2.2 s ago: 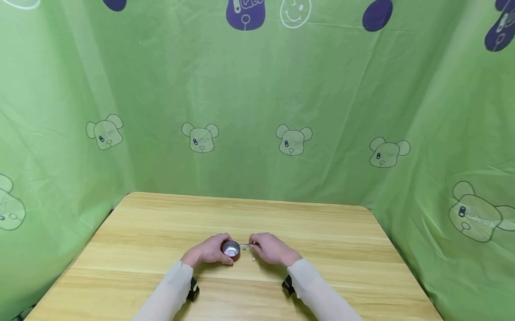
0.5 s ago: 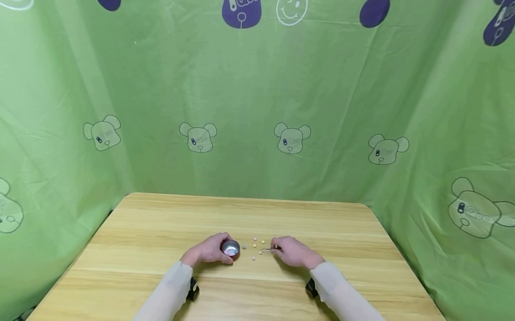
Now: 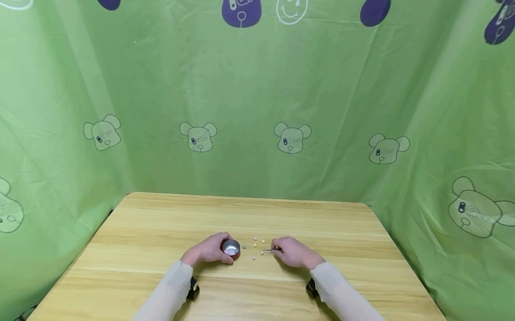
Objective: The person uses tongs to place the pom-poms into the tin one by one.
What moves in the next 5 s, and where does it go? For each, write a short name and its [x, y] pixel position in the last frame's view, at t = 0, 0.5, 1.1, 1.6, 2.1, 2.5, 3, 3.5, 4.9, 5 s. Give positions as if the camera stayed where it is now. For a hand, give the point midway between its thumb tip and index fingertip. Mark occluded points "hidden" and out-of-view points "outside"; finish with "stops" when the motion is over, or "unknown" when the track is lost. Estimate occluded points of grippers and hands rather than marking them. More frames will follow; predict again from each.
small metal tongs: [271, 251] [271, 251] [271, 247] [270, 243] [266, 241] [261, 240] [254, 240] [249, 241] [243, 245] [243, 245]
pale cream pom-pom: [262, 252] [262, 253] [262, 249] [260, 245] [256, 242] [251, 241] [244, 241] [239, 243] [235, 248] [235, 249]
right hand: [284, 251] [285, 250] [285, 248] [283, 244] [280, 242] [274, 241] [268, 240] [263, 241] [258, 245] [258, 245]

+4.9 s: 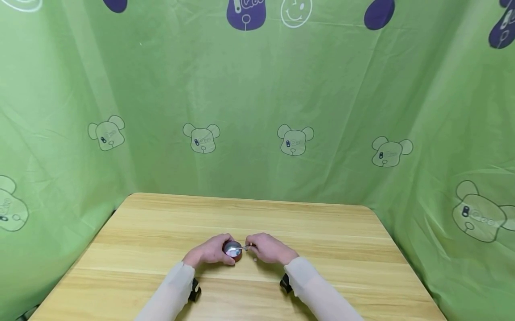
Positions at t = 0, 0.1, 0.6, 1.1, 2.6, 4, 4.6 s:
small metal tongs: [245, 247] [245, 247] [246, 246] [250, 246] [266, 255] [266, 251] [266, 247]
right hand: [260, 247] [260, 247] [259, 246] [264, 247] [280, 254] [280, 252] [280, 248]

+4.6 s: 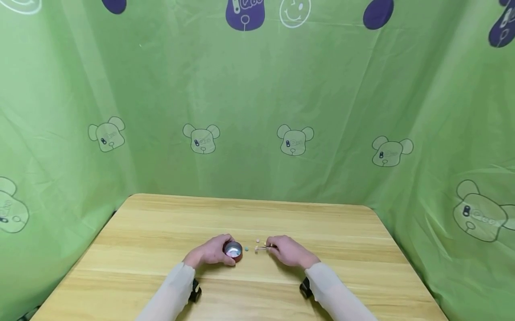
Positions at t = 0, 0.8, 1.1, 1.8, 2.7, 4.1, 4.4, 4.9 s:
small metal tongs: [266, 247] [261, 240] [256, 240] [250, 242] [247, 244] [248, 242] [255, 240] [270, 238]
pink pom-pom: [256, 250] [251, 242] [246, 241] [240, 243] [236, 247] [235, 253] hidden hidden
right hand: [280, 248] [274, 241] [270, 241] [264, 242] [260, 244] [261, 243] [268, 240] [283, 239]

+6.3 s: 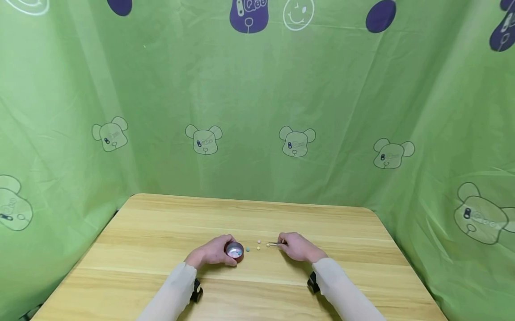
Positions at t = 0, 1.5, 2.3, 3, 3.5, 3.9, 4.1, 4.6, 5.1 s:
small metal tongs: [278, 243] [279, 246] [278, 244] [271, 240] [263, 240] [258, 240] [257, 241] [253, 241] [251, 242]
yellow pom-pom: [268, 246] [269, 248] [269, 245] [261, 241] [253, 241] [248, 241] [246, 242] [243, 242] [241, 244]
right hand: [290, 244] [292, 247] [292, 245] [285, 241] [277, 240] [272, 240] [270, 241] [267, 242] [266, 242]

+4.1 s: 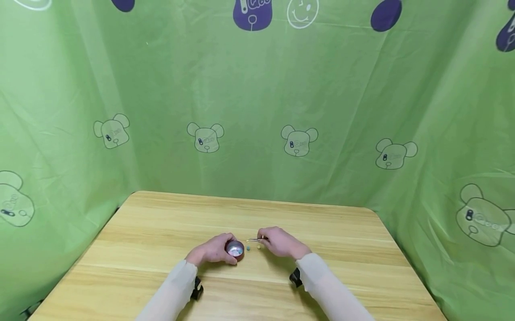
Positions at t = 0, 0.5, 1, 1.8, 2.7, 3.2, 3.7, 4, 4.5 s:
small metal tongs: [257, 240] [254, 240] [252, 241] [250, 242] [263, 237] [270, 241] stops
right hand: [271, 240] [268, 241] [267, 241] [264, 243] [277, 239] [284, 242] stops

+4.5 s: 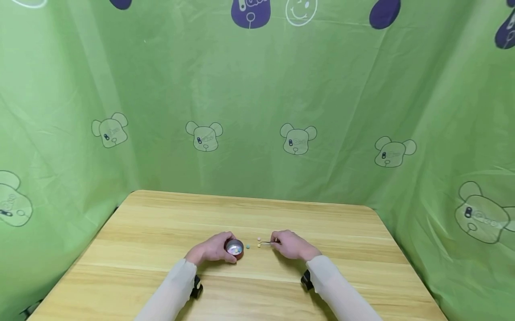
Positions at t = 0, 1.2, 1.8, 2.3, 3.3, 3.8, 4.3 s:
small metal tongs: [270, 243] [269, 241] [268, 241] [263, 237] [252, 239] stops
yellow pom-pom: [259, 244] [256, 243] [256, 242] [251, 239] [240, 242] [238, 244] [238, 250]
right hand: [283, 243] [282, 242] [283, 241] [278, 237] [266, 239] stops

